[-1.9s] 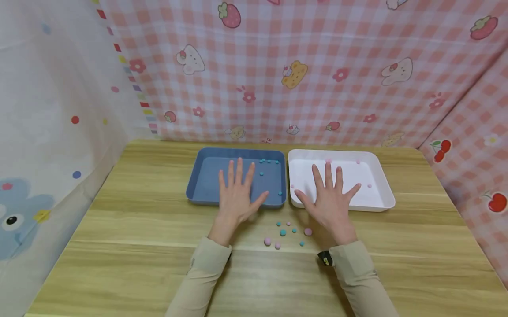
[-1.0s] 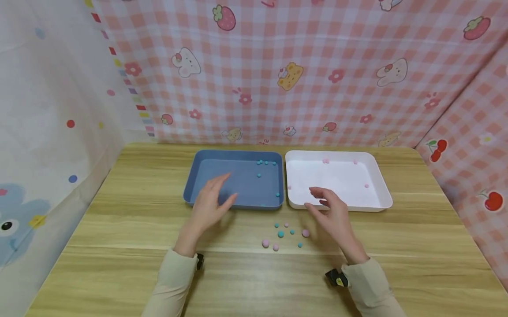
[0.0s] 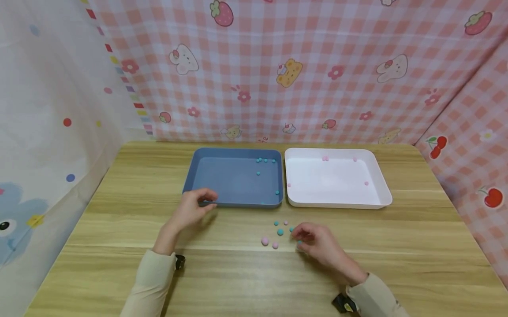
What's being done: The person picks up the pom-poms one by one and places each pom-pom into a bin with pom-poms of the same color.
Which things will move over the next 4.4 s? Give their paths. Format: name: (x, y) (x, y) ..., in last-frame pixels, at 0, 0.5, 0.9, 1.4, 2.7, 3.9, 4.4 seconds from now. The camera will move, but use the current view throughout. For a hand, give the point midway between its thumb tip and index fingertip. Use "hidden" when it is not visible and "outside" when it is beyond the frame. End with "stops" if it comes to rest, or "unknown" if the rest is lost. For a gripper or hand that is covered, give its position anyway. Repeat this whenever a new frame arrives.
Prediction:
right hand: (291, 238) (291, 243) (292, 244) (289, 237) (265, 186) (252, 176) (253, 172)

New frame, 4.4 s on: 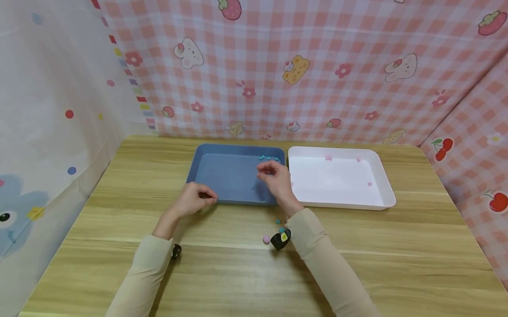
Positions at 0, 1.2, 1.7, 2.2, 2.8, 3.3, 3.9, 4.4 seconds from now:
large teal pom-pom: (282, 230) (282, 230) (282, 230) (280, 232) (279, 232) (279, 220) (273, 197) (267, 185)
right hand: (256, 170) (281, 206) (277, 223) (275, 228) (275, 231) (275, 218) (270, 195) (265, 183)

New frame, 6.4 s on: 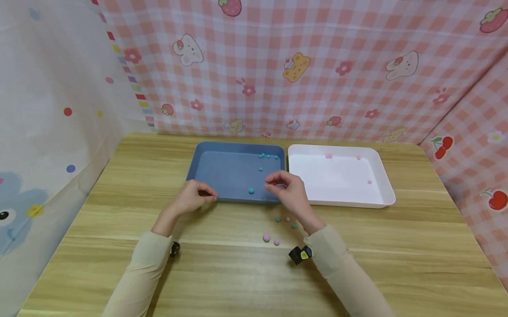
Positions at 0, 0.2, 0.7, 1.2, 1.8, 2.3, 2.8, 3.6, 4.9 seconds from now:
right hand: (264, 183) (270, 191) (280, 213) (288, 219) (288, 222) (288, 216) (278, 196) (258, 176) (259, 168)

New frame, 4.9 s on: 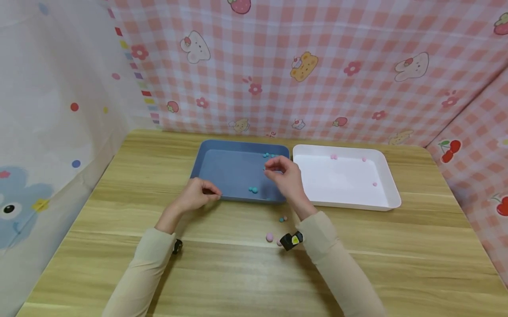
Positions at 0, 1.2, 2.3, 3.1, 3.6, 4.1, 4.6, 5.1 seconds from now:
small teal pom-pom: (281, 219) hidden (281, 218) (282, 219) (280, 207) (272, 200) (264, 193) (256, 186)
right hand: (264, 168) (275, 214) (276, 217) (278, 219) (277, 206) (270, 188) (259, 175) (255, 170)

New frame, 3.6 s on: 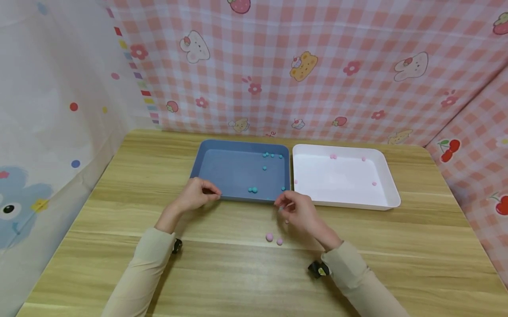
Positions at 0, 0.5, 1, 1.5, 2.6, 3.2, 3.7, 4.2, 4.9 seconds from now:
small teal pom-pom: (280, 207) (272, 200) (264, 192) (256, 186) stops
right hand: (277, 206) (270, 187) (259, 175) (255, 170) (290, 176) (320, 185) (341, 190) (351, 195) (356, 202)

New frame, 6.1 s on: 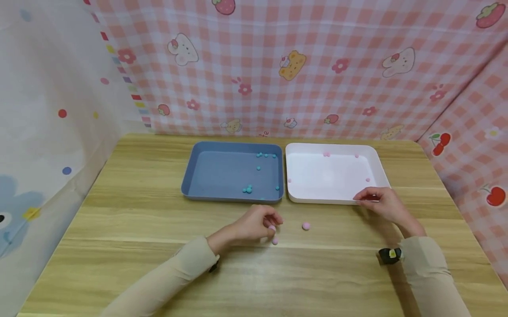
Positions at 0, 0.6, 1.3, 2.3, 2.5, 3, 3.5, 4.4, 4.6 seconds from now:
large pink pom-pom: (271, 229) hidden hidden (321, 196) stops
left hand: (274, 225) (298, 194) (313, 175) (295, 192) (292, 202) (289, 214) (287, 217) stops

